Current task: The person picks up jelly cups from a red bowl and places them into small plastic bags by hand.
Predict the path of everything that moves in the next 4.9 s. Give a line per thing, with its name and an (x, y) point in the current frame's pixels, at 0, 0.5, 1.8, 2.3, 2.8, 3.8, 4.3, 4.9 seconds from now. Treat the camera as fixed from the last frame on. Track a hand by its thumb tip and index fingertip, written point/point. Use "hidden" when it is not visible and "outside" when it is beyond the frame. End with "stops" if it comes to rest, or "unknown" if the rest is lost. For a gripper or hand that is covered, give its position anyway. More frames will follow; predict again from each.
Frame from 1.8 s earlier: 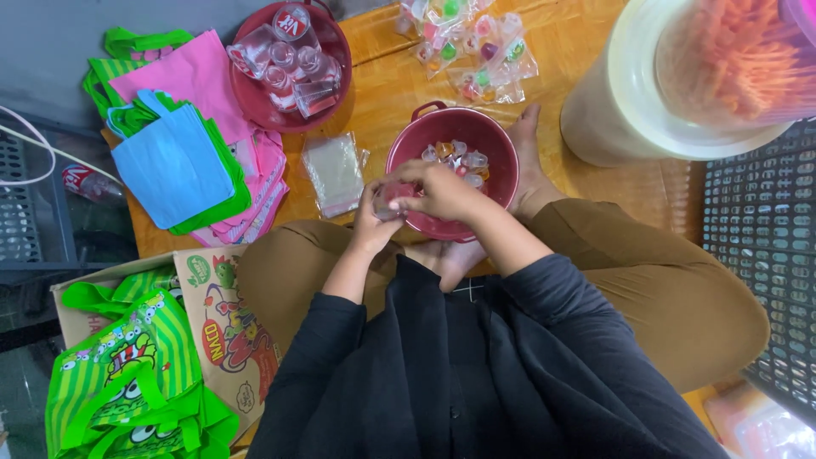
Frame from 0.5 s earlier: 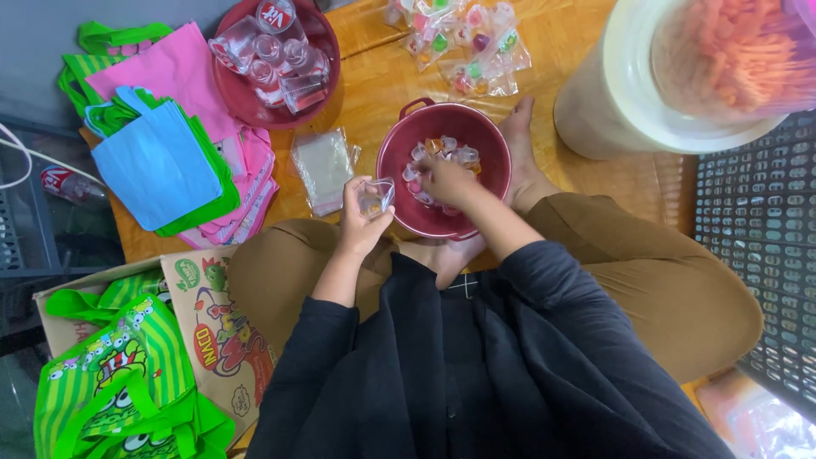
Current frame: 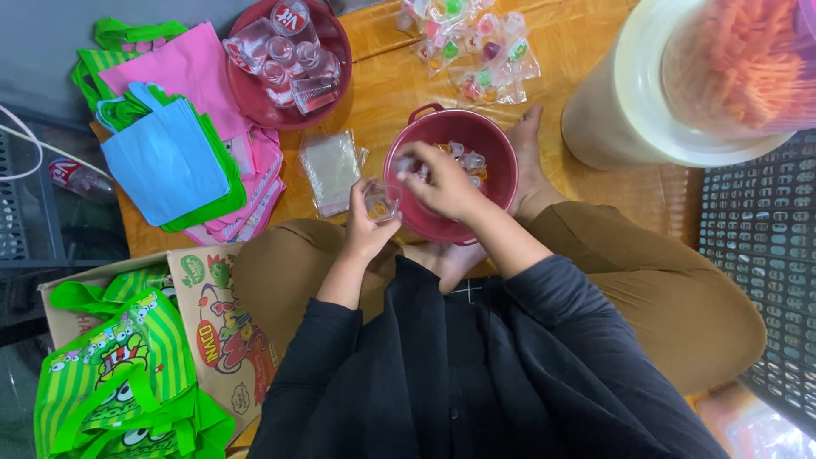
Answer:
small clear plastic bag: (380, 203) (377, 208) (377, 211) (381, 212) (384, 204) (479, 46) stops
left hand: (400, 217)/(374, 178) (399, 232)/(364, 186) (371, 204)/(373, 202) (371, 206)/(373, 204) (363, 203)/(366, 199) (364, 202)/(347, 189) (348, 192)/(349, 192) (356, 192)/(350, 188)
right hand: (402, 178)/(397, 155) (397, 222)/(397, 217) (386, 206)/(388, 200) (382, 210)/(387, 203) (393, 194)/(399, 191) (492, 120)/(490, 107) (479, 126)/(475, 115) (472, 131)/(467, 123)

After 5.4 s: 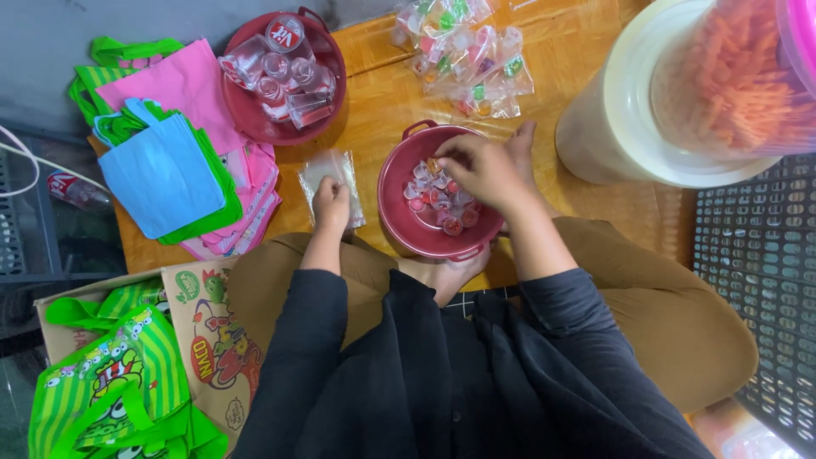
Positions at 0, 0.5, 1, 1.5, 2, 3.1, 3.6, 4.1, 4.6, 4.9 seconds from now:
small clear plastic bag: (328, 182) (360, 191) (400, 216) (401, 217) (392, 232) (391, 289) (368, 224) (369, 210) stops
left hand: (345, 191)/(346, 190) (355, 212)/(358, 233) (356, 211)/(345, 184) (358, 207)/(356, 224) (359, 231)/(343, 236) (416, 302)/(422, 245) (393, 228)/(374, 189) (398, 219)/(373, 181) (396, 216)/(374, 187) (400, 222)/(369, 179)
right hand: (447, 166)/(442, 158) (404, 198)/(404, 198) (432, 203)/(426, 202) (432, 186)/(432, 163) (435, 190)/(437, 197) (416, 292)/(401, 284) (462, 141)/(455, 129) (463, 192)/(463, 176) (446, 186)/(438, 163) (451, 188)/(449, 157)

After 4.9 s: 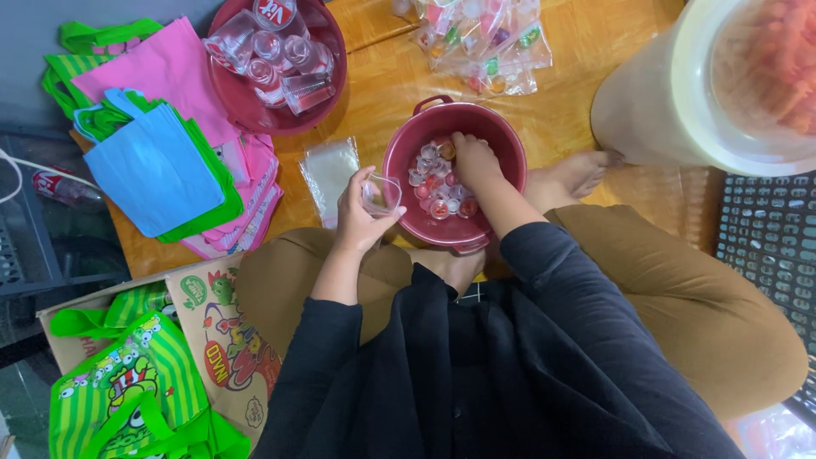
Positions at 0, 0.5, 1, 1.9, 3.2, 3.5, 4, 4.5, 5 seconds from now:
small clear plastic bag: (377, 200) (386, 200) (378, 203) (379, 203) (382, 209) (385, 214) (380, 209) (383, 209) (383, 222)
left hand: (407, 211)/(375, 167) (406, 208)/(385, 176) (401, 205)/(378, 173) (401, 209)/(378, 174) (404, 220)/(385, 182) (414, 229)/(389, 180) (405, 234)/(364, 184) (353, 207)/(353, 204) (366, 209)/(365, 206)
right hand: (458, 171)/(456, 139) (414, 161)/(410, 132) (451, 159)/(453, 154) (434, 214)/(437, 214) (453, 167)/(454, 139) (404, 196)/(396, 174) (401, 226)/(399, 223) (420, 190)/(419, 184) (392, 227)/(388, 211)

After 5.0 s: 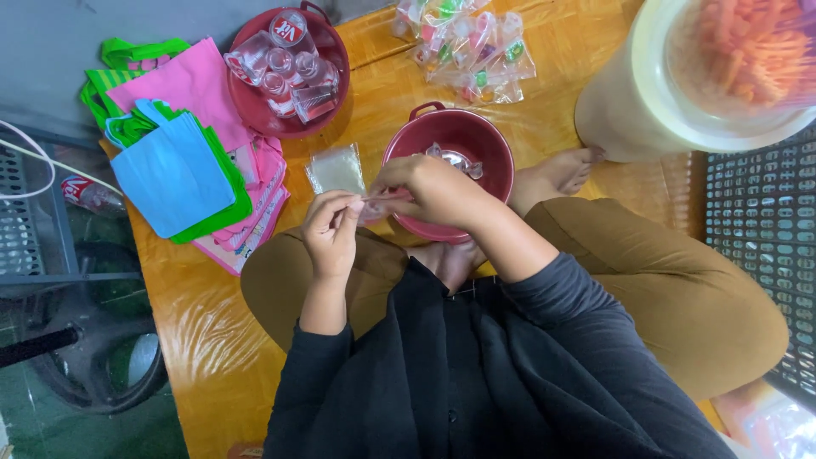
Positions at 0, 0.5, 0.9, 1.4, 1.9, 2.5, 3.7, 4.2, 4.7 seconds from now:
small clear plastic bag: (374, 207) (375, 219) (374, 226) (377, 224) (374, 224) (372, 206) (461, 58) stops
small clear plastic bag: hidden hidden hidden (338, 177) (338, 177) (338, 177) (336, 187) (356, 194) (382, 184)
left hand: (360, 201)/(360, 198) (358, 216)/(355, 214) (361, 218)/(361, 216) (355, 216)/(355, 213) (357, 215)/(357, 214) (338, 205)/(339, 204) (328, 199)/(330, 198) (349, 187)/(356, 183) (354, 191)/(331, 167)
right hand: (382, 212)/(379, 198) (380, 221)/(378, 205) (367, 218)/(371, 216) (374, 208)/(376, 207) (367, 213)/(371, 209) (392, 182)/(405, 176) (458, 108)/(452, 104) (363, 213)/(362, 183) (388, 189)/(390, 179)

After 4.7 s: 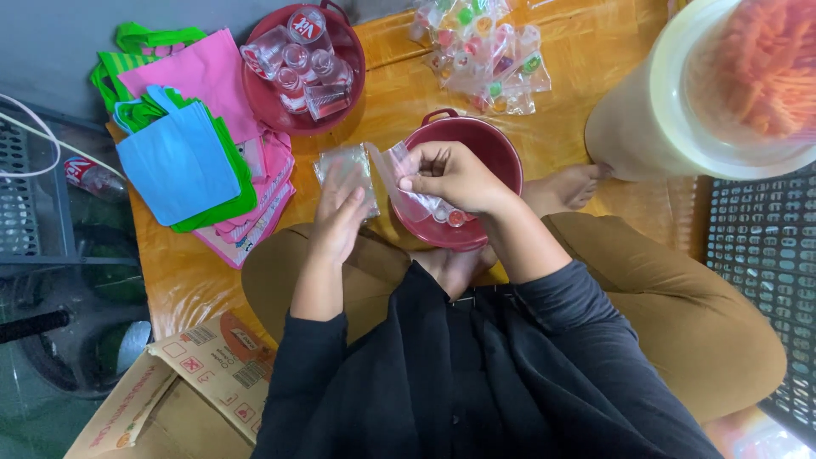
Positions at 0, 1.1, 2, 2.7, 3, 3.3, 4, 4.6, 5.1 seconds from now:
small clear plastic bag: (398, 181) (390, 181) (398, 167) (380, 221) (378, 206) (391, 205) (386, 202) (391, 202) (394, 201)
orange jelly cup: hidden (479, 197) (479, 197) (479, 197) hidden hidden hidden hidden (403, 183)
left hand: (365, 185)/(341, 159) (352, 195)/(339, 191) (327, 189)/(343, 180) (403, 224)/(389, 178) (406, 218)/(375, 171) (421, 226)/(389, 174) (407, 208)/(385, 178) (415, 215)/(390, 176) (415, 216)/(393, 182)
right hand: (401, 186)/(404, 176) (424, 158)/(431, 149) (432, 160)/(431, 154) (436, 170)/(426, 155) (478, 199)/(481, 192) (483, 192)/(480, 193) (477, 192)/(477, 188) (477, 212)/(476, 202) (416, 188)/(405, 168)

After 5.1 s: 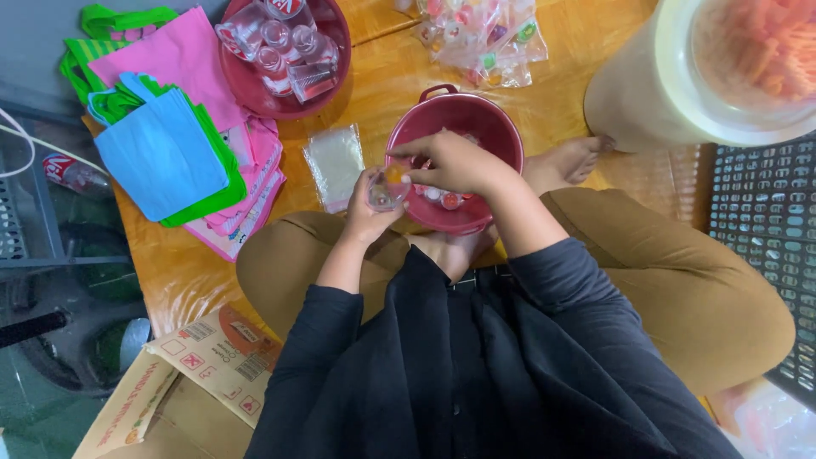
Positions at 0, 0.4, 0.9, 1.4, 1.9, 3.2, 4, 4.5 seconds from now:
small clear plastic bag: (388, 191) (383, 191) (381, 192) (368, 191) (375, 195) (374, 210) (395, 198) (439, 169)
pink jelly cup: hidden hidden (394, 179) (372, 194) hidden hidden hidden hidden
left hand: (409, 205)/(385, 171) (404, 202)/(381, 172) (405, 206)/(381, 171) (392, 195)/(366, 166) (402, 206)/(361, 167) (369, 202)/(355, 193) (365, 205)/(348, 191) (362, 194)/(354, 182)
right hand: (409, 178)/(397, 157) (469, 211)/(465, 201) (400, 178)/(388, 151) (468, 193)/(465, 193) (388, 185)/(362, 164) (384, 203)/(383, 189) (431, 173)/(440, 172) (451, 131)/(458, 127)

